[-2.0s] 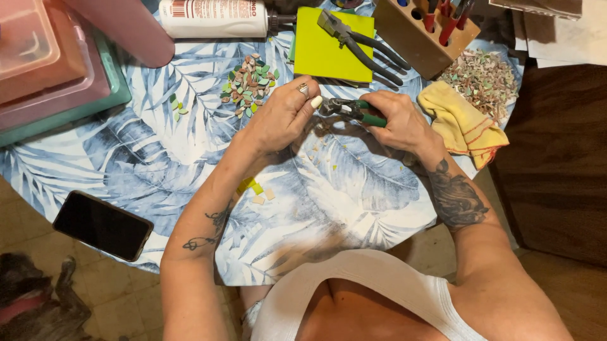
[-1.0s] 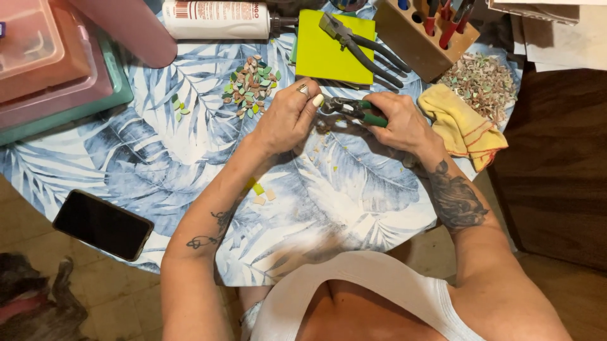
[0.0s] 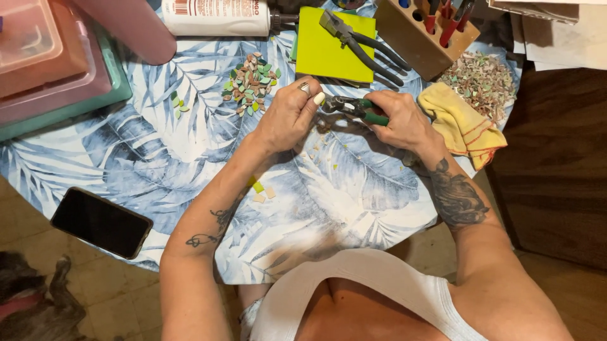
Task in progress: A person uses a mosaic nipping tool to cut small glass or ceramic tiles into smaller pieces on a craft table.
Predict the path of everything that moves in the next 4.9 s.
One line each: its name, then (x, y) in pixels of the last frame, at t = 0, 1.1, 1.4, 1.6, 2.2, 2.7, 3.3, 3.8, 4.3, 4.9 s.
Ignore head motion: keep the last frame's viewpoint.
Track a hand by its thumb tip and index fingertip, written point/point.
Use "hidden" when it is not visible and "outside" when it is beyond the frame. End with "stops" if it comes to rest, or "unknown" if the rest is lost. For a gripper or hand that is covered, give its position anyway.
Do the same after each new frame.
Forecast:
green-handled mosaic nippers: (358, 108) (358, 107) (358, 108) (358, 107) (357, 107) (358, 107) (360, 98) stops
small lime-green tile piece: (324, 101) hidden hidden hidden hidden hidden (325, 92) (324, 87) (323, 81) (328, 85)
left hand: (319, 94)/(319, 104) (321, 92)/(320, 104) (320, 93)/(319, 104) (320, 92)/(318, 103) (320, 93)/(319, 103) (320, 92)/(319, 103) (321, 85)/(313, 82) (318, 83)/(322, 79) (317, 83)/(323, 72) (320, 84)/(326, 76)
right hand: (367, 117)/(364, 105) (363, 118)/(362, 101) (365, 116)/(365, 106) (365, 115)/(363, 104) (364, 117)/(363, 102) (365, 115)/(364, 106) (373, 110)/(369, 94) stops

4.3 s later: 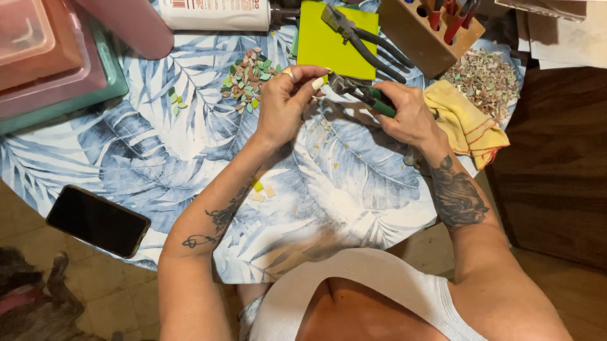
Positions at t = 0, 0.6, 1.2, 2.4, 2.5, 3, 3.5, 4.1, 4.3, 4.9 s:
small lime-green tile piece: (325, 80) (330, 84) (330, 87) (327, 93) stops
left hand: (318, 82)/(325, 70) (322, 83)/(329, 75) (322, 84)/(328, 77) (320, 90)/(323, 101) (319, 89)/(323, 102) stops

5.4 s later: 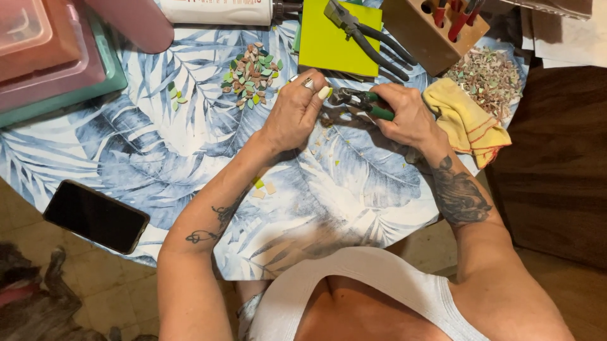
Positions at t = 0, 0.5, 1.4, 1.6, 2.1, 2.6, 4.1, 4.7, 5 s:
green-handled mosaic nippers: (363, 100) (363, 99) (393, 94) (388, 97) (365, 99) stops
right hand: (372, 112)/(369, 99) (373, 109)/(369, 98) (361, 127)/(361, 109) (357, 128)/(356, 107) (375, 111)/(369, 92) (375, 113)/(368, 96) (370, 115)/(368, 97) (370, 110)/(369, 99) (369, 110)/(370, 100)

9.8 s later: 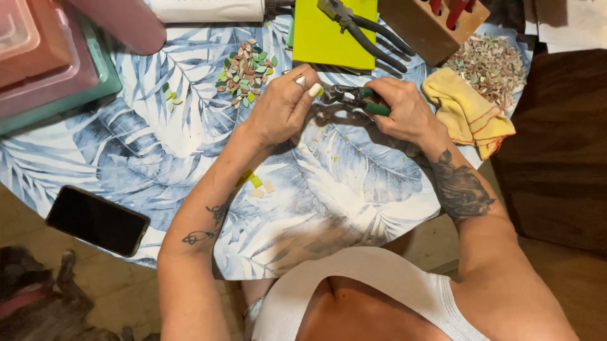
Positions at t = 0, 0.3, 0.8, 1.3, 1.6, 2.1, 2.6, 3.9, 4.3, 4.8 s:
green-handled mosaic nippers: (357, 98) (359, 95) (357, 94) (359, 95) (358, 94) (357, 96) (357, 97) (363, 84) stops
left hand: (314, 86)/(316, 96) (314, 83)/(317, 91) (315, 84)/(315, 94) (313, 86)/(314, 98) (313, 84)/(313, 97) (313, 88)/(311, 99) (314, 88)/(314, 99) (270, 65)/(258, 73) (271, 73)/(266, 72) (272, 194)/(269, 174)

